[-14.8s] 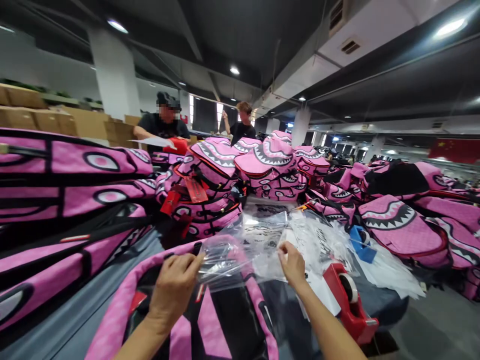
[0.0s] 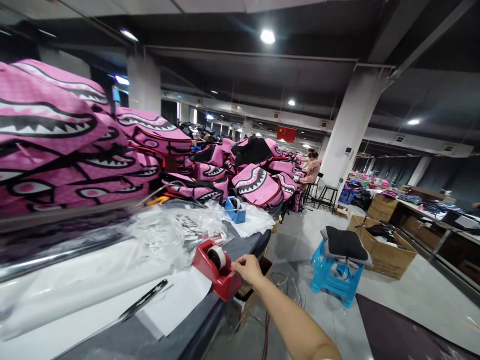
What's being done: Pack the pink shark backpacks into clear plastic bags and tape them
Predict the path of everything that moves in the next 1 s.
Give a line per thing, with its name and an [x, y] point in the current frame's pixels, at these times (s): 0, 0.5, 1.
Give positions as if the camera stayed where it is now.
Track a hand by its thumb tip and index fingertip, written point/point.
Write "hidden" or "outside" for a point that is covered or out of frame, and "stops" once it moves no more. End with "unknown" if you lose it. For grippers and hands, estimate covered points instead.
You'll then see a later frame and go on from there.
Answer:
right hand: [231, 266]/[231, 270] [233, 275]/[243, 288] unknown

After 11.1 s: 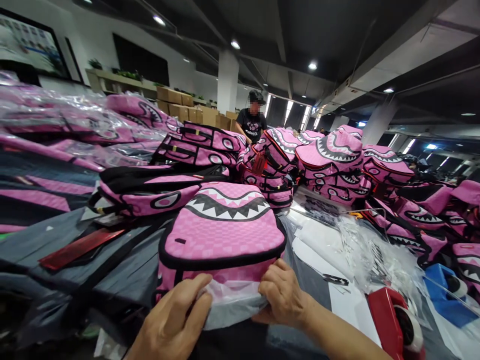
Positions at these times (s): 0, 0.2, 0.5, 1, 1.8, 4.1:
pink shark backpack: [223, 235] [224, 242] [218, 248] [221, 248] [221, 247] [216, 249]
white handle wrapping sheet: [233, 302] [242, 313] [231, 325] [230, 329] [237, 332] [253, 316]
left hand: [198, 310]/[215, 300] [203, 334]/[221, 323] [193, 335]/[215, 326] [198, 357]/[209, 340] [224, 331]/[231, 341] [242, 342]/[232, 351]
right hand: [254, 300]/[258, 295] [262, 291]/[264, 304] [257, 317]/[252, 321] [250, 328]/[245, 312] [242, 323]/[251, 313] [270, 289]/[267, 290]

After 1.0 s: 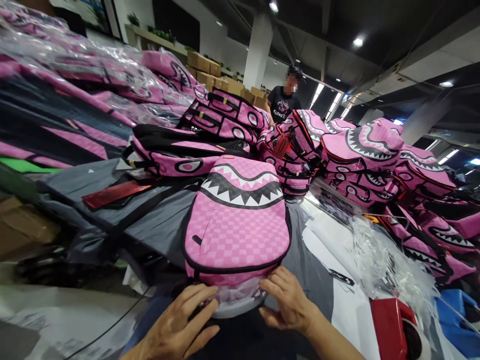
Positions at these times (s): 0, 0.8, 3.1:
white handle wrapping sheet: [239, 298] [244, 303] [260, 292]
left hand: [207, 314]/[218, 302] [233, 299]/[238, 309] [246, 312]/[236, 316]
right hand: [257, 303]/[254, 287] [251, 296]/[260, 290] [280, 272]/[275, 271]

